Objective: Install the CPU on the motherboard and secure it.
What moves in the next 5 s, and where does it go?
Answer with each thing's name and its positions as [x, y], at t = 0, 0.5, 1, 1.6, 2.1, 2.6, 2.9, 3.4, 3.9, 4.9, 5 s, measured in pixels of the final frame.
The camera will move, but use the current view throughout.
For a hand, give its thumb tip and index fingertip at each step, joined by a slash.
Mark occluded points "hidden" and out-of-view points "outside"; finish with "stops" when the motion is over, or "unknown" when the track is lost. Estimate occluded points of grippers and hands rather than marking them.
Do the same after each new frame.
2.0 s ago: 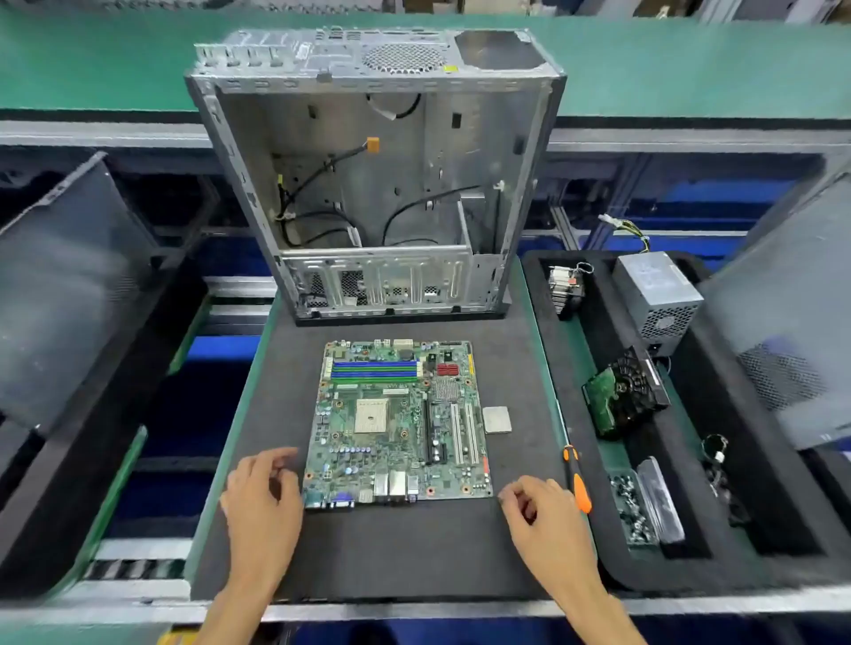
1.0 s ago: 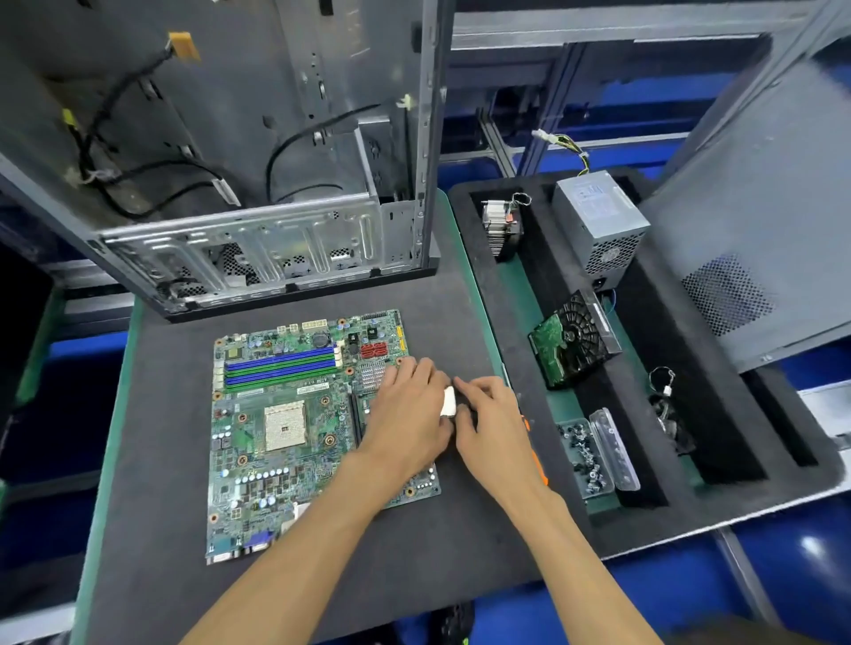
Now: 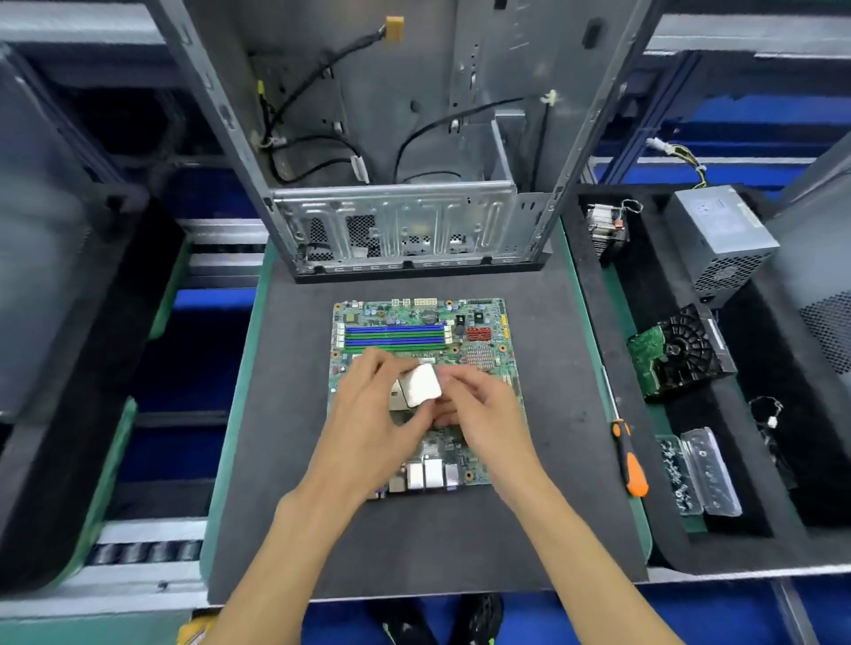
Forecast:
square silver CPU: [420, 384] [370, 392] [374, 395] [379, 396] [394, 392] [394, 394] [394, 395] [392, 394] [399, 391] [394, 395] [393, 395]
left hand: [431, 403]/[424, 365] [382, 403]/[369, 378] [386, 409]/[373, 383] [385, 412]/[381, 376] [390, 407]/[391, 375] [390, 409]/[390, 379] [389, 409]/[392, 378] [392, 387]/[386, 370] [400, 405]/[404, 401] [389, 401]/[393, 374] [396, 404]/[396, 374]
right hand: [441, 380]/[426, 373] [408, 395]/[421, 382] [412, 399]/[415, 395] [407, 350]/[412, 367] [408, 371]/[413, 365] [410, 367]/[412, 362] [409, 368]/[411, 362] [407, 367]/[411, 362] [408, 367]/[410, 363] [409, 366]/[410, 372] [409, 366]/[410, 371]

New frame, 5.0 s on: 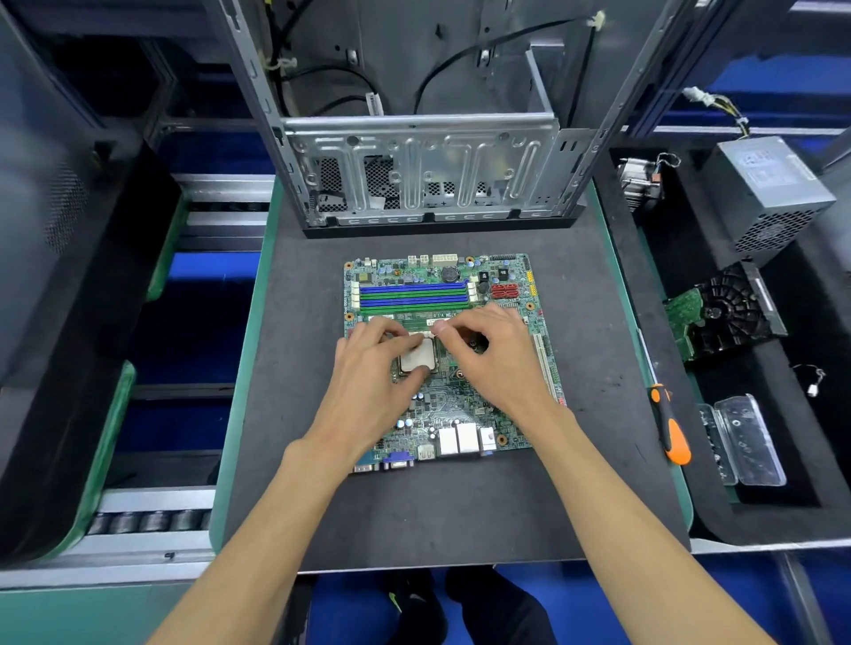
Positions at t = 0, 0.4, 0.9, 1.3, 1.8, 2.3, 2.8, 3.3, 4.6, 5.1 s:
green motherboard: [443, 359] [443, 359] [443, 359] [443, 359] [443, 359] [443, 359] [443, 359] [440, 363] [364, 355] [364, 355]
left hand: [420, 365]/[419, 333] [426, 363]/[421, 332] [429, 360]/[419, 332] [428, 361]/[419, 333] [427, 363]/[419, 334] [421, 369]/[417, 337] [374, 346]/[349, 310] [365, 353]/[350, 316] [375, 322]/[352, 278] [516, 315]/[536, 295]
right hand: [436, 322]/[434, 329] [435, 323]/[435, 333] [436, 338]/[435, 340] [432, 368]/[443, 374] [434, 370]/[441, 371] [439, 368]/[443, 372] [510, 341]/[524, 310] [514, 362]/[530, 324] [473, 304]/[481, 274] [593, 315]/[600, 312]

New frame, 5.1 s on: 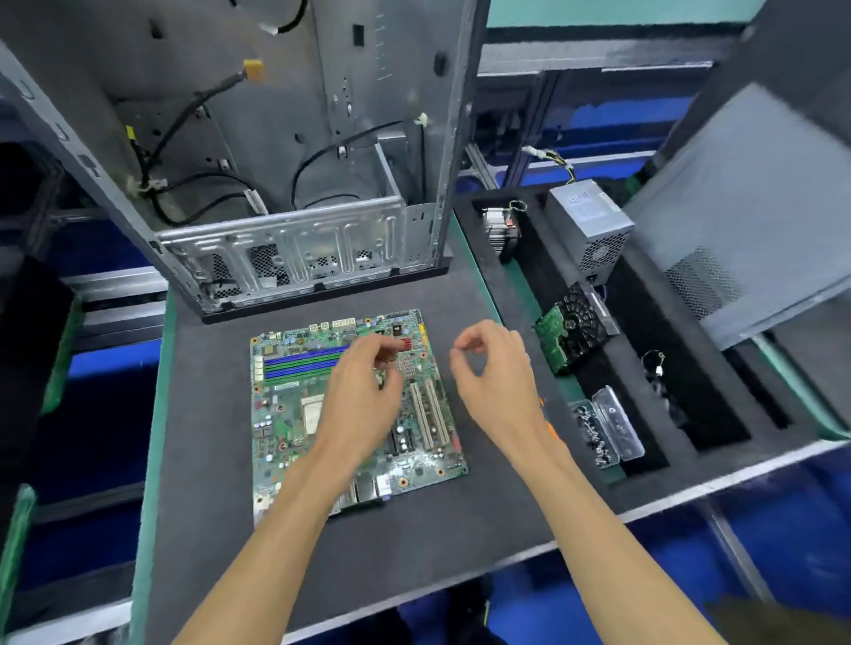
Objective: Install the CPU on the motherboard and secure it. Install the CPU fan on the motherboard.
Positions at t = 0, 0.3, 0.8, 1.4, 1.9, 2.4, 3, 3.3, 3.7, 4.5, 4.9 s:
black CPU fan with heatsink: [501, 230] [501, 230] [501, 230] [507, 229] [499, 246] [511, 236] [559, 248] [518, 309] [476, 347] [369, 385] [328, 390]
orange and black hand screwdriver: [549, 426] [549, 426] [549, 426] [549, 426] [549, 426] [549, 426] [549, 426] [549, 426] [549, 426] [471, 404] [392, 397]
left hand: [392, 364]/[405, 344] [472, 342]/[491, 323] [543, 295]/[549, 276] [517, 233]/[509, 195] [505, 243]/[498, 204] [534, 244]/[513, 201] [609, 265]/[552, 215] [593, 328]/[538, 252] [525, 383]/[495, 308] [393, 433]/[367, 344] [327, 440]/[298, 346]
right hand: [456, 352]/[458, 349] [553, 336]/[551, 335] [599, 302]/[599, 300] [538, 238]/[538, 223] [532, 245]/[532, 230] [567, 229]/[565, 210] [620, 234]/[603, 222] [579, 312]/[564, 279] [561, 329]/[532, 315] [441, 355]/[445, 374] [332, 388]/[355, 389]

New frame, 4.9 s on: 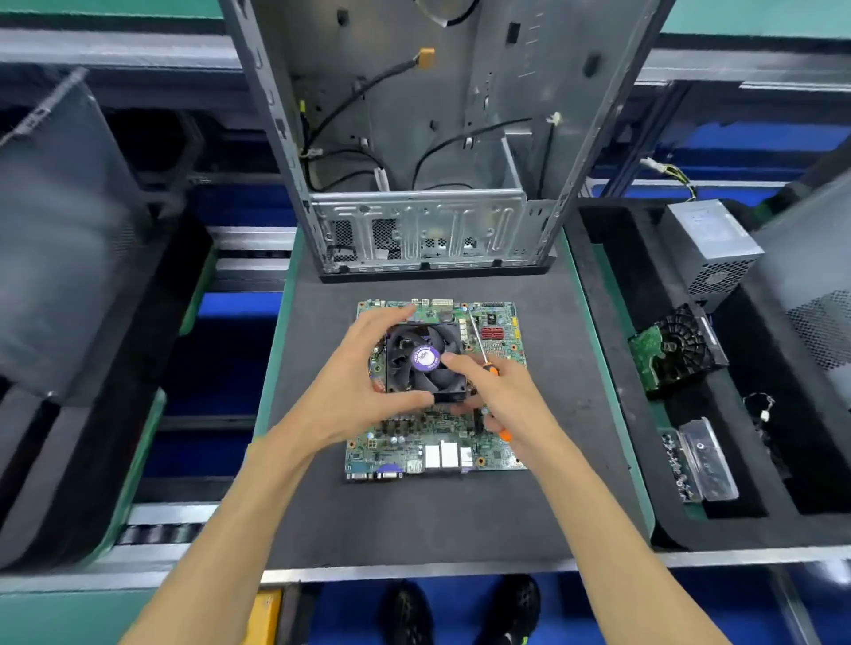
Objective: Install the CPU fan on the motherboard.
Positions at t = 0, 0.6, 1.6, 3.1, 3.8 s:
black CPU fan with heatsink: [425, 360] [406, 352] [411, 361] stops
orange and black hand screwdriver: [492, 376] [474, 364] [496, 384] [486, 388] [484, 363]
left hand: [432, 400]/[419, 311] [421, 398]/[408, 302] [423, 406]/[429, 323] [431, 415]/[425, 315] [389, 388]/[398, 326]
right hand: [440, 356]/[454, 363] [417, 340]/[427, 355] [497, 366]/[480, 362] [485, 367]/[484, 361] [480, 348]/[473, 331]

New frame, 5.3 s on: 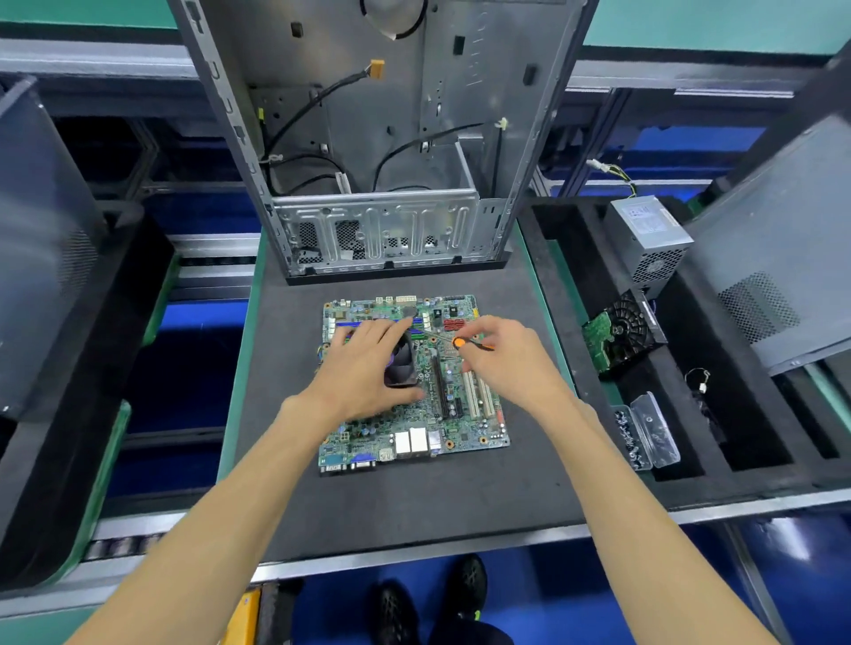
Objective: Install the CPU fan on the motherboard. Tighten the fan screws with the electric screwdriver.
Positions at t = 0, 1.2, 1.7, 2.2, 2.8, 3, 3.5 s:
black CPU fan with heatsink: [396, 362] [378, 363] [378, 363] [378, 363] [378, 363] [378, 363] hidden
orange and black hand screwdriver: [465, 343] [578, 371] [587, 379] [560, 415] [504, 491] hidden hidden
left hand: [427, 393]/[408, 316] [520, 345]/[521, 339] [510, 337]/[514, 332] [463, 329]/[475, 327] [155, 596]/[167, 578] outside outside
right hand: [463, 342]/[455, 338] [562, 367]/[573, 362] [561, 344]/[570, 340] [511, 334]/[506, 337] [199, 529]/[188, 551] outside outside

